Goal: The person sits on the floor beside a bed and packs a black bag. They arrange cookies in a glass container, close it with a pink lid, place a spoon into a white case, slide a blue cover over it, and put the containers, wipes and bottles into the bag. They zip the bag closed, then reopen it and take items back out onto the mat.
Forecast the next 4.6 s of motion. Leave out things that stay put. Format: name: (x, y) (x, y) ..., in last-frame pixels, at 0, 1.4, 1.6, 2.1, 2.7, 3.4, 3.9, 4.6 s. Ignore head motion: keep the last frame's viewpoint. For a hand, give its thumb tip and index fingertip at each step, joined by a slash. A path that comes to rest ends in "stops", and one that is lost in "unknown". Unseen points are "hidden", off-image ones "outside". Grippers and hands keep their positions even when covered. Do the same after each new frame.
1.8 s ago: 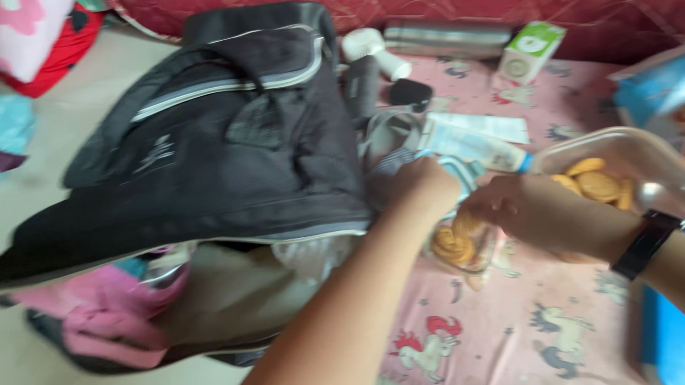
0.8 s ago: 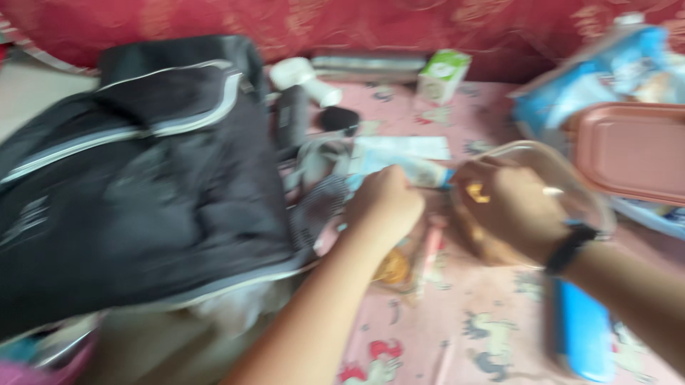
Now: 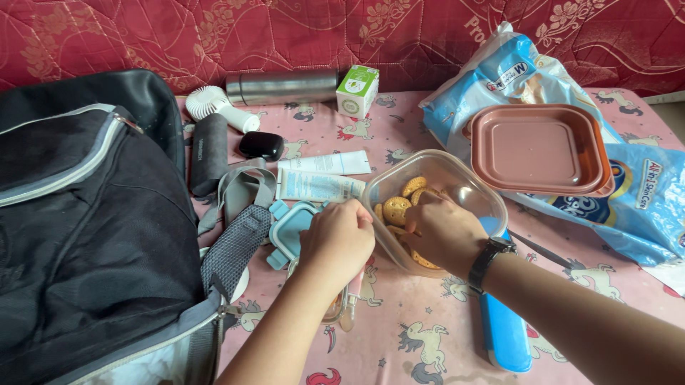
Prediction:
small blue clip lid: (292, 230) (292, 230) (292, 230) (292, 230) (293, 217) (310, 200) (313, 244) (327, 268)
round golden cookie: (425, 200) (334, 289) (331, 290) (331, 290) (331, 290) (331, 290) (331, 290) hidden
left hand: (363, 222)/(365, 224) (306, 260)/(308, 261) (304, 257)/(306, 257) (308, 239)/(288, 221) (298, 236)/(280, 223) (297, 215)/(312, 195) (304, 227)/(308, 225) (314, 249)/(298, 233)
right hand: (406, 239)/(412, 234) (338, 275)/(331, 269) (335, 288)/(324, 270) (325, 237)/(317, 219) (326, 254)/(311, 230) (371, 171)/(347, 187) (364, 240)/(358, 232) (360, 249)/(370, 259)

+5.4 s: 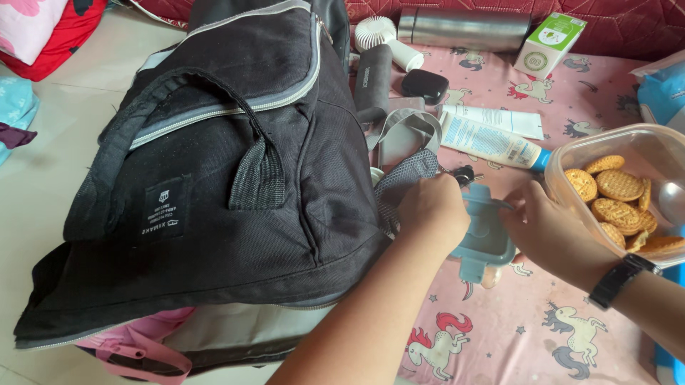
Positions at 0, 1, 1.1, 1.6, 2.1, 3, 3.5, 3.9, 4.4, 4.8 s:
small blue clip lid: (481, 230) (478, 234) (481, 235) (480, 241) (478, 243) (479, 240) (477, 237) (476, 239) (474, 240) (510, 227)
left hand: (460, 208)/(451, 204) (484, 227)/(430, 193) (485, 268)/(431, 186) (448, 277)/(456, 189) (454, 285)/(453, 205) (449, 277)/(447, 197) (445, 278)/(451, 196) (449, 279)/(452, 196) (455, 289)/(448, 192) (495, 180)/(488, 123)
right hand: (496, 209)/(511, 201) (493, 219)/(484, 200) (483, 222)/(482, 201) (480, 224)/(483, 207) (482, 224)/(475, 213) (487, 233)/(495, 210) (485, 234)/(474, 209) (486, 234)/(474, 218) (490, 227)/(474, 229) (582, 175)/(572, 155)

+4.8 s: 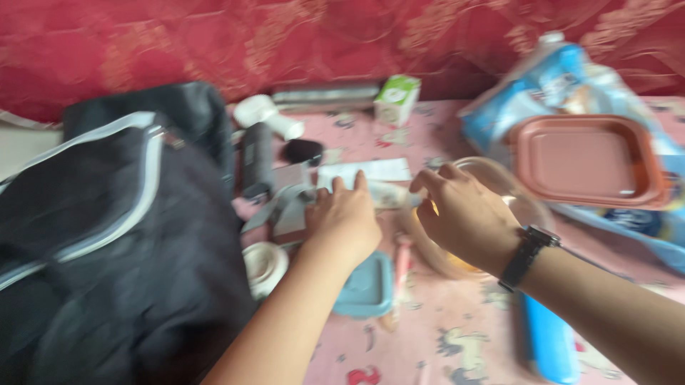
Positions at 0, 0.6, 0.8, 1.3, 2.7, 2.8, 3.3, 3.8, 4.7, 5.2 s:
pink square lid: (584, 159) (590, 148) (579, 157) (604, 93) (477, 171) (477, 173) (476, 160) (502, 154) (506, 165) (504, 218)
left hand: (371, 222)/(354, 175) (563, 200)/(547, 157) (567, 210)/(551, 176) (536, 118)/(490, 104) (415, 181)/(402, 173) (412, 179)/(408, 172) (412, 171)/(402, 170) (428, 157)/(418, 162) (445, 169)/(430, 187) (441, 215)/(444, 243)
right hand: (426, 206)/(417, 190) (592, 189)/(624, 150) (611, 194)/(643, 152) (647, 138)/(684, 94) (540, 153)/(530, 148) (540, 153)/(523, 149) (547, 153)/(533, 149) (569, 138)/(553, 137) (561, 136)/(546, 147) (539, 172)/(547, 183)

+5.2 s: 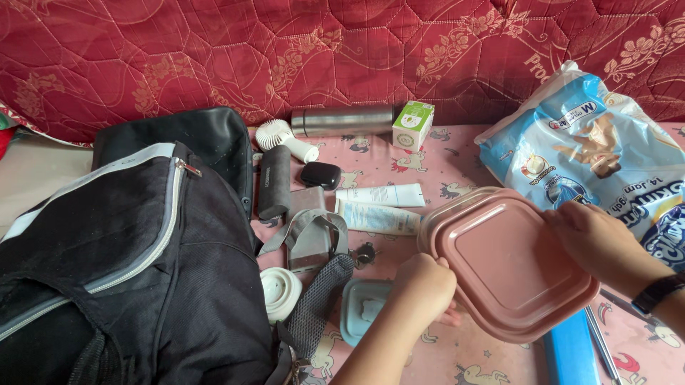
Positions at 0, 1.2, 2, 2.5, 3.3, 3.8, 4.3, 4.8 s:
pink square lid: (511, 264) (495, 242) (492, 266) (484, 253) (477, 242) stops
large clear cookie container: (499, 264) (494, 256) (491, 272) (486, 270) (477, 261) (476, 261) (471, 263) (471, 263)
blue cutlery case cover: (572, 344) (572, 344) (572, 344) (572, 344) (572, 344) (572, 344) (572, 344) (571, 367)
left hand: (446, 257)/(450, 285) (433, 237)/(435, 266) (432, 221)/(420, 228) (423, 223)/(418, 238) (418, 234)/(418, 250) (407, 227)/(402, 232) (451, 237)/(441, 211) (570, 292)/(577, 271)
right hand: (549, 214)/(559, 225) (531, 200)/(532, 202) (522, 212)/(523, 218) (539, 204)/(525, 213) (539, 217)/(526, 227) (537, 223)/(527, 233) (563, 222)/(552, 220) (578, 286)/(571, 290)

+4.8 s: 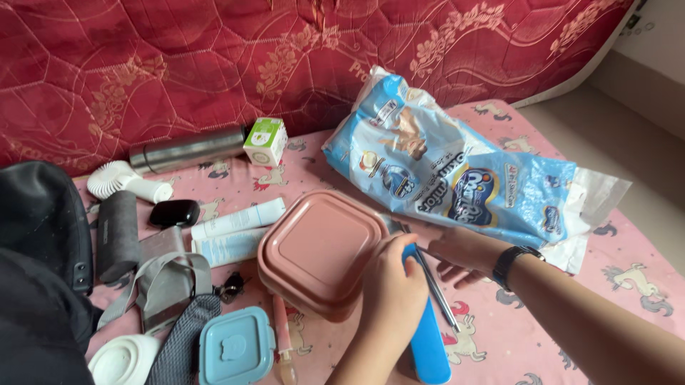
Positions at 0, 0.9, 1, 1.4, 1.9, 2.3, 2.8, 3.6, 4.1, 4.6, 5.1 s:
blue cutlery case cover: (425, 321) (422, 307) (427, 306) (444, 232) (365, 228) (337, 216) (408, 176) (369, 317) stops
white cutlery case: (427, 340) (426, 322) (430, 320) (453, 247) (394, 238) (394, 274) (353, 282) (392, 246) (410, 240) (370, 205) (365, 212)
metal chopsticks: (435, 287) (435, 287) (435, 287) (435, 287) (435, 287) (435, 287) (435, 287) (435, 287) (450, 266) (412, 191) (323, 196)
left hand: (410, 257)/(414, 237) (398, 243)/(376, 248) (406, 245)/(388, 258) (442, 235)/(448, 226) (384, 231)/(390, 229) (391, 228)/(389, 244) (364, 272)/(364, 265) (368, 230)/(405, 236) (389, 222)/(418, 228) (348, 191)/(367, 195) (352, 209)/(362, 200)
right hand: (430, 248)/(429, 252) (413, 271)/(429, 247) (409, 269)/(429, 243) (420, 207)/(452, 167) (391, 178)/(374, 194) (390, 170)/(377, 184) (450, 147)/(431, 150) (420, 258)/(422, 247) (448, 272)/(469, 264) (437, 209)/(437, 218) (360, 214)/(381, 211)

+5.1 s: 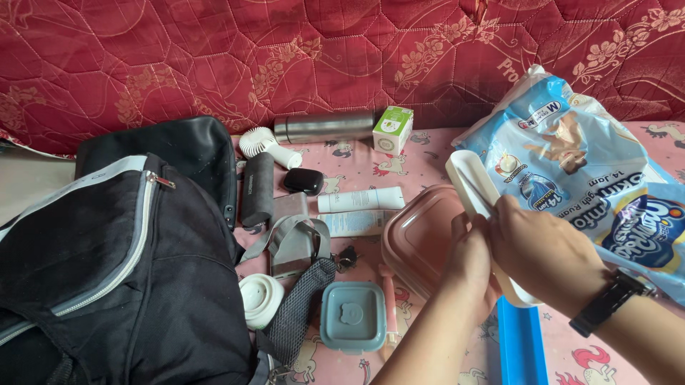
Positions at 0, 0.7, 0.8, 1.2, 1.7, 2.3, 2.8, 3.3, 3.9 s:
white cutlery case: (490, 225) (479, 235) (480, 236) (487, 236) (488, 246) (501, 248) (504, 243) (506, 243) (507, 248)
metal chopsticks: hidden hidden hidden (407, 219) hidden (393, 246) (416, 245) (426, 249) (442, 253)
left hand: (478, 219)/(487, 212) (458, 225)/(489, 222) (457, 225)/(488, 225) (476, 232)/(494, 218) (487, 273)/(495, 235) (497, 293)/(511, 265) (502, 301)/(503, 267) (482, 291)/(504, 276) (485, 289)/(503, 280)
right hand: (488, 226)/(511, 229) (473, 234)/(470, 224) (471, 235)/(467, 222) (479, 221)/(472, 203) (481, 209)/(493, 192) (501, 199)/(490, 207) (504, 199)/(506, 201) (516, 196)/(521, 178) (509, 204)/(522, 184)

